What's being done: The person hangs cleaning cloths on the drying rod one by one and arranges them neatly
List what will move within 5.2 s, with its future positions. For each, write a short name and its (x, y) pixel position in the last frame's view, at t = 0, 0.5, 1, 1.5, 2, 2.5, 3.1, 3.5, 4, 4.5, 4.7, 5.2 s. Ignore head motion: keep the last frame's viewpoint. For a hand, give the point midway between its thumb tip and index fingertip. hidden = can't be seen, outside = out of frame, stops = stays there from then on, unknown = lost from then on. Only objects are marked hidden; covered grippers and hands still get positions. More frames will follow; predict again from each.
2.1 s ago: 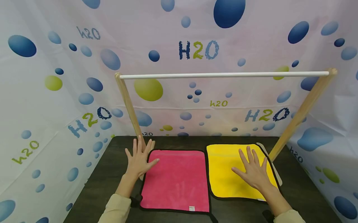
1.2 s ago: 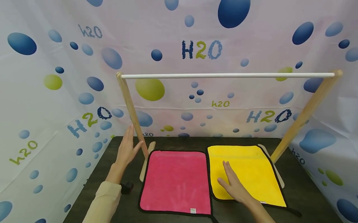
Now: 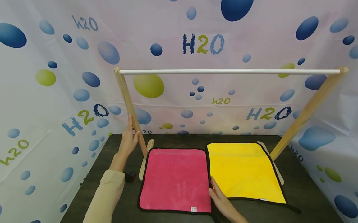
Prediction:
pink cleaning cloth with black trim: (176, 180) (176, 180) (175, 178) (175, 178) (175, 178) (173, 179) (180, 173) (191, 158) (195, 142) (193, 127) (193, 116) (191, 91)
right hand: (209, 183) (210, 180) (209, 178) (206, 180) (202, 177) (197, 173) (190, 158) (195, 145) (199, 130) (201, 116) (200, 105) (203, 69)

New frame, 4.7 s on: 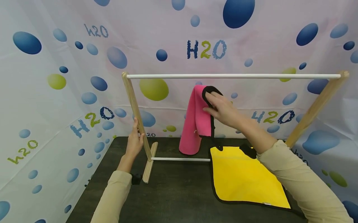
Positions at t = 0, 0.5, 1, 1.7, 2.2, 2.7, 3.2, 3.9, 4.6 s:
pink cleaning cloth with black trim: (197, 118) (195, 94) (203, 80) (207, 83) (207, 83) (207, 83) (208, 83) (208, 84) (196, 73)
left hand: (139, 126) (139, 126) (139, 126) (139, 126) (142, 131) (161, 135) (195, 137) (208, 131) (165, 71)
right hand: (204, 107) (207, 72) (218, 56) (223, 61) (224, 63) (224, 63) (224, 63) (225, 62) (231, 51)

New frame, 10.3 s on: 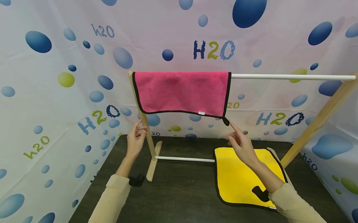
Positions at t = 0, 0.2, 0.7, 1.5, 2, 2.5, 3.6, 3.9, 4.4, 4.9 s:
left hand: (143, 125) (144, 128) (145, 132) stops
right hand: (229, 130) (231, 132) (235, 139) (242, 151) (247, 157) (250, 161) (270, 169) (276, 171) (282, 172) (285, 171)

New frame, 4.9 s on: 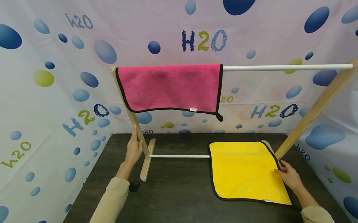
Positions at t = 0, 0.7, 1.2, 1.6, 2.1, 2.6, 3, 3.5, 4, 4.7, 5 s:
yellow cleaning cloth with black trim: (247, 171) (247, 172) (247, 172) (246, 171) (248, 161) (258, 150) (265, 139) (275, 122) (282, 97) (288, 77) (283, 82)
right hand: (280, 165) (276, 166) (271, 163) (269, 155) (264, 139) (267, 128) (276, 115) (289, 95) (303, 68) (321, 21) (309, 37)

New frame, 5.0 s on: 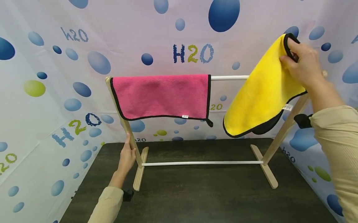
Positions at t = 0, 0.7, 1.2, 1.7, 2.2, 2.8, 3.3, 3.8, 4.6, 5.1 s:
yellow cleaning cloth with black trim: (263, 90) (262, 96) (262, 96) (262, 95) (262, 95) (262, 95) (263, 96) (264, 95) (270, 94) (276, 81)
left hand: (130, 141) (131, 142) (135, 145) (145, 148) (175, 144) (212, 143) (227, 128) (225, 118) (241, 114) (241, 102)
right hand: (283, 51) (281, 56) (281, 56) (280, 55) (281, 56) (280, 56) (279, 57) (280, 56) (282, 57) (308, 42)

